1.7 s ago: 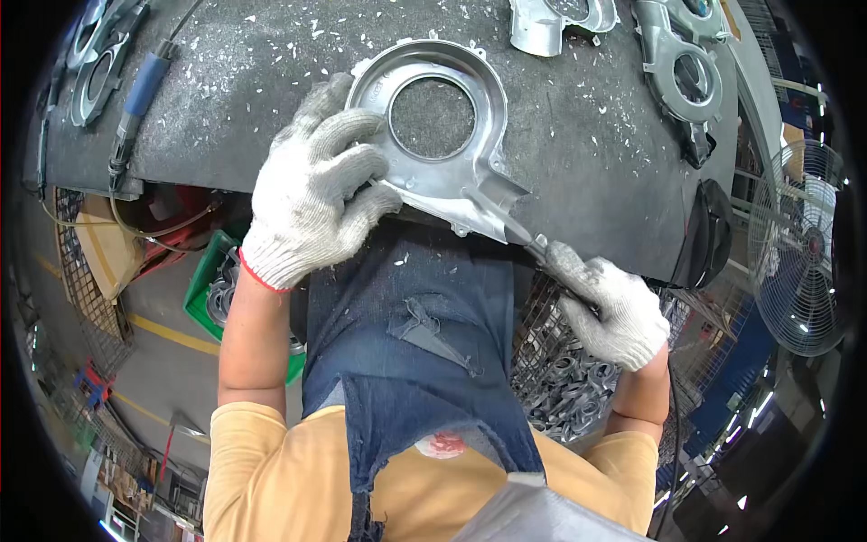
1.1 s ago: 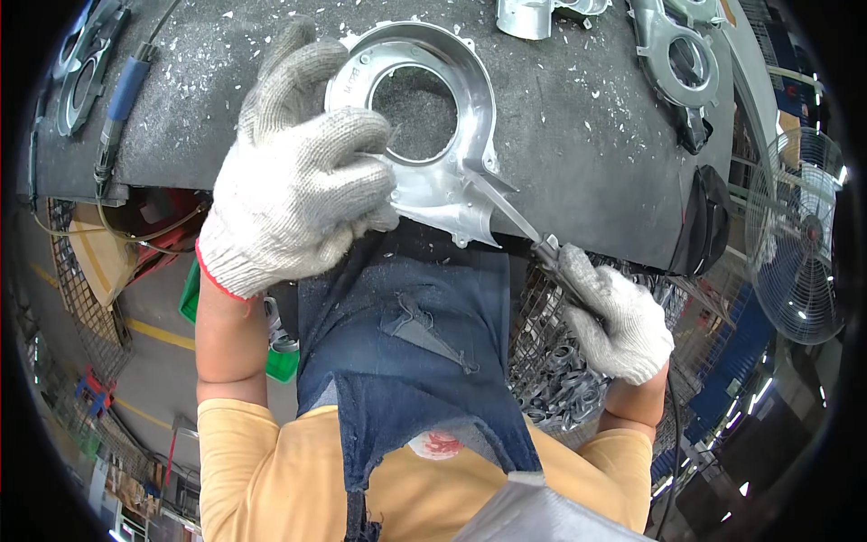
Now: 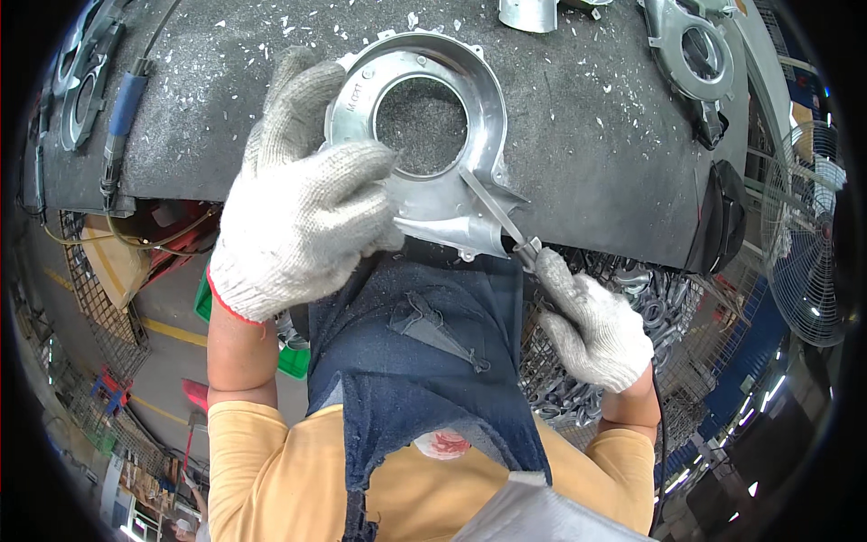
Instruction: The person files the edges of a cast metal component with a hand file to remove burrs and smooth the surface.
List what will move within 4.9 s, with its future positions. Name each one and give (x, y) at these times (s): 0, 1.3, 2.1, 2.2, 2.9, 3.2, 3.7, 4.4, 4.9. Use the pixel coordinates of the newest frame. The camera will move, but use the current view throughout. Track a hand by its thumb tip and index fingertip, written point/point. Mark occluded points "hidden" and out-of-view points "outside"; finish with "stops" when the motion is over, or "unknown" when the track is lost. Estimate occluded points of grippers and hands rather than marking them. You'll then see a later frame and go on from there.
ring-shaped cast metal housing: (440, 187) (434, 196) (436, 192) (439, 193) (440, 199) (445, 199) (482, 221) (478, 197) (445, 175)
corded hand file tool: (528, 252) (457, 213) (476, 159) (479, 156) (528, 159) (527, 157) (542, 202) (551, 228) (538, 242)
left hand: (370, 252)/(371, 199) (382, 216)/(359, 79) (381, 203)/(356, 87) (382, 204)/(357, 87) (380, 205)/(360, 94) (395, 210)/(363, 101) (440, 290)/(417, 258) (457, 265)/(431, 251) (436, 242)/(411, 241)
right hand: (547, 320)/(539, 260) (506, 289)/(480, 233) (528, 234)/(501, 168) (528, 235)/(502, 171) (570, 245)/(555, 176) (574, 246)/(556, 172) (574, 287)/(564, 208) (574, 305)/(577, 224) (565, 309)/(580, 231)

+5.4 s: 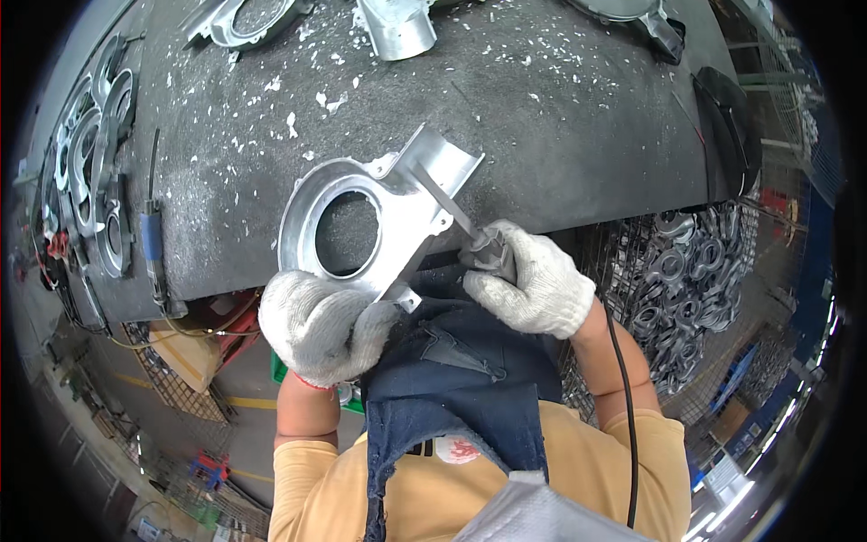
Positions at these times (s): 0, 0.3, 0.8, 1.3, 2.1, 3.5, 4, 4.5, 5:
ring-shaped cast metal housing: (386, 224) (388, 225) (375, 224) (385, 227) (399, 242) (368, 244) (341, 253) (363, 278) (370, 265)
corded hand file tool: (480, 240) (493, 221) (490, 219) (471, 249) (501, 243) (449, 285) (413, 295) (492, 338) (491, 340)
left hand: (385, 299)/(369, 304) (372, 306)/(360, 312) (353, 312)/(338, 314) (368, 314)/(347, 316) (427, 304)/(403, 343) (372, 332)/(345, 332) (278, 310)/(291, 314) (361, 350)/(325, 321) (365, 335)/(330, 288)
right hand: (462, 284)/(474, 243) (477, 247)/(501, 224) (472, 247)/(494, 213) (458, 276)/(470, 245) (495, 246)/(504, 219) (438, 302)/(438, 281) (409, 297)/(408, 281) (498, 351)/(483, 337) (507, 334)/(497, 322)

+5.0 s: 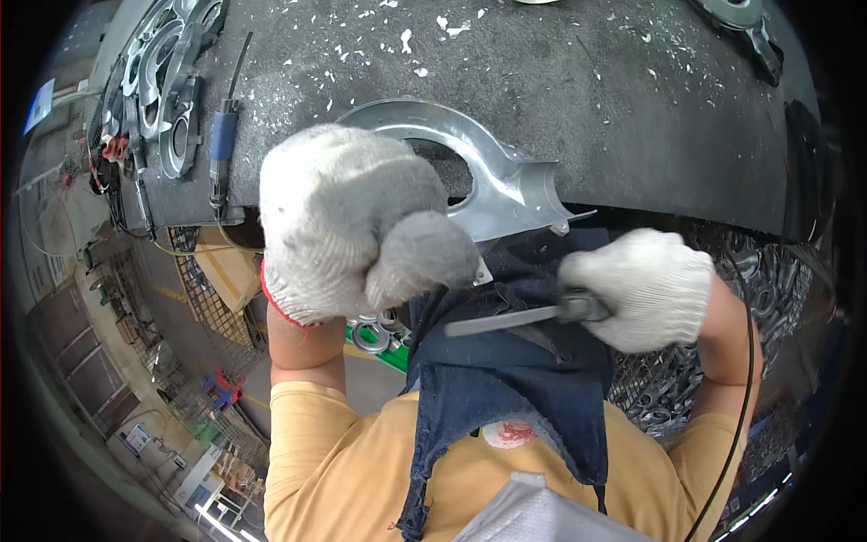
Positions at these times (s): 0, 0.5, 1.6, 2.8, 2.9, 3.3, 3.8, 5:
ring-shaped cast metal housing: (485, 183) (493, 160) (479, 155) (525, 130) (515, 130) (511, 123) (488, 128) (479, 129)
corded hand file tool: (570, 309) (559, 232) (536, 269) (578, 240) (555, 253) (565, 285) (583, 254) (570, 248)
left hand: (462, 260)/(430, 201) (421, 206)/(415, 152) (412, 249)/(385, 208) (474, 245)/(467, 211) (482, 258)/(471, 229) (520, 269)/(500, 247) (547, 258)/(508, 259) (527, 268)/(477, 266)
right hand: (588, 307)/(581, 291) (557, 234)/(567, 205) (526, 271)/(530, 260) (560, 256)/(570, 238) (544, 263)/(553, 247) (540, 302)/(540, 275) (570, 246)/(578, 217) (555, 248)/(556, 233)

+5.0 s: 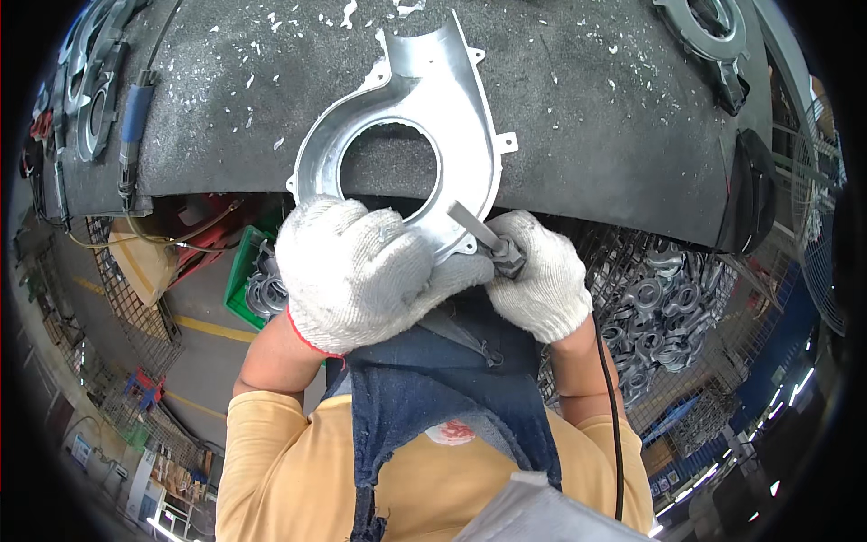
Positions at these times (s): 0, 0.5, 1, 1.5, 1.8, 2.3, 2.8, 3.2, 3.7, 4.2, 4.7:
ring-shaped cast metal housing: (417, 119) (406, 109) (405, 97) (394, 124) (402, 128) (399, 126) (385, 129) (388, 139) (425, 138) (431, 129) (427, 125)
corded hand file tool: (501, 251) (517, 213) (526, 266) (480, 271) (484, 253) (445, 258) (486, 238) (483, 320) (509, 304) (534, 231) (524, 236)
left hand: (457, 273)/(404, 271) (463, 263)/(433, 233) (345, 239)/(353, 221) (391, 287)/(377, 236) (402, 298)/(367, 243) (391, 295)/(344, 235) (404, 267)/(365, 221) (369, 290)/(356, 247) (394, 284)/(411, 238) (412, 304)/(397, 205) (430, 278)/(412, 191)
right hand: (484, 250)/(488, 235) (495, 219)/(509, 195) (483, 287)/(488, 258) (469, 263)/(472, 239) (468, 259)/(478, 229) (447, 258)/(451, 232) (455, 244)/(465, 208) (483, 329)/(474, 307) (535, 317)/(527, 300) (521, 227)/(532, 202) (507, 238)/(517, 212)

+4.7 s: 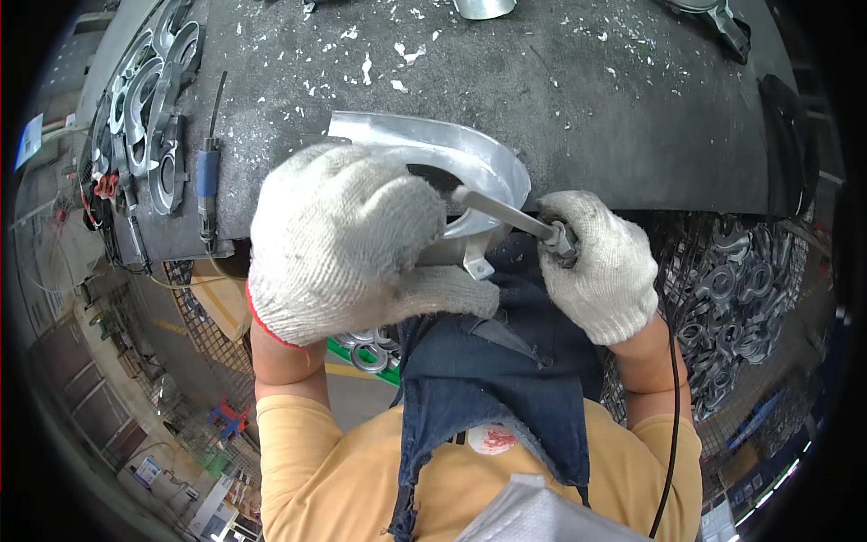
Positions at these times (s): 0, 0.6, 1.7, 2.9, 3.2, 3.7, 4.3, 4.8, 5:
ring-shaped cast metal housing: (433, 157) (400, 159) (413, 153) (415, 178) (421, 188) (428, 191) (425, 210) (460, 199) (454, 195)
corded hand file tool: (554, 237) (521, 306) (587, 243) (568, 237) (561, 239) (569, 255) (558, 285) (598, 288) (601, 328)
left hand: (463, 284)/(429, 212) (453, 281)/(421, 249) (456, 249)/(455, 217) (530, 247)/(492, 251) (540, 268)/(508, 236) (399, 247)/(405, 204) (398, 262)/(400, 219) (413, 278)/(427, 226) (419, 270)/(421, 223)
right hand: (540, 242)/(541, 216) (505, 326)/(496, 303) (550, 252)/(559, 227) (555, 230)/(556, 206) (543, 253)/(550, 232) (541, 271)/(549, 252) (550, 298)/(547, 283) (606, 310)/(598, 293) (617, 337)/(616, 321)

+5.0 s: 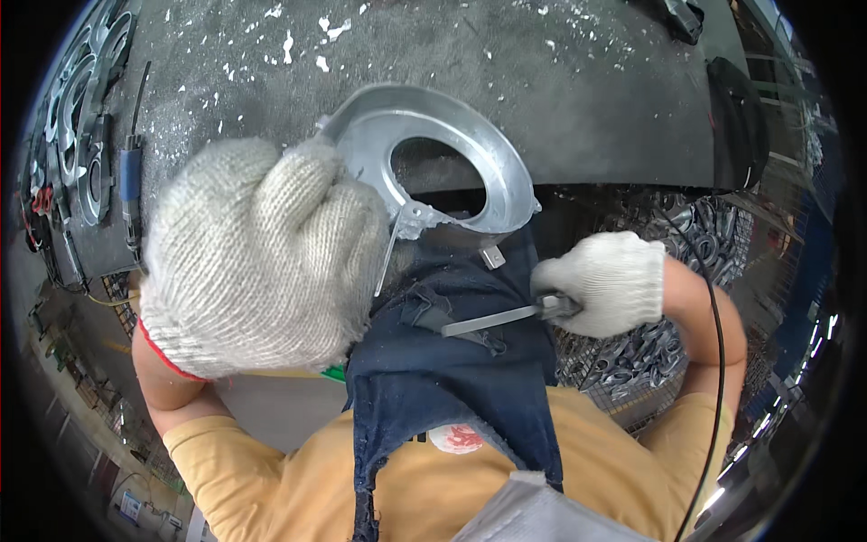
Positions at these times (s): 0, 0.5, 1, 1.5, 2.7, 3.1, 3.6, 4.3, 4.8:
ring-shaped cast metal housing: (385, 169) (382, 156) (401, 190) (423, 194) (454, 205) (455, 201) (449, 189) (427, 208) (419, 200)
corded hand file tool: (549, 306) (533, 234) (528, 320) (514, 276) (534, 246) (534, 242) (529, 237) (476, 295) (461, 295)
left hand: (349, 255)/(349, 202) (345, 224)/(352, 186) (395, 262)/(387, 223) (431, 269)/(418, 232) (483, 272)/(468, 249) (486, 267)/(475, 233) (473, 268)/(458, 227) (421, 281)/(420, 240) (413, 276)/(415, 233)
right hand: (567, 314)/(564, 298) (523, 231)/(529, 206) (493, 338)/(489, 316) (484, 298)/(492, 274) (521, 245)/(527, 230) (524, 239)/(535, 222) (510, 250)/(519, 232) (469, 328)/(467, 305) (448, 323)/(449, 299)

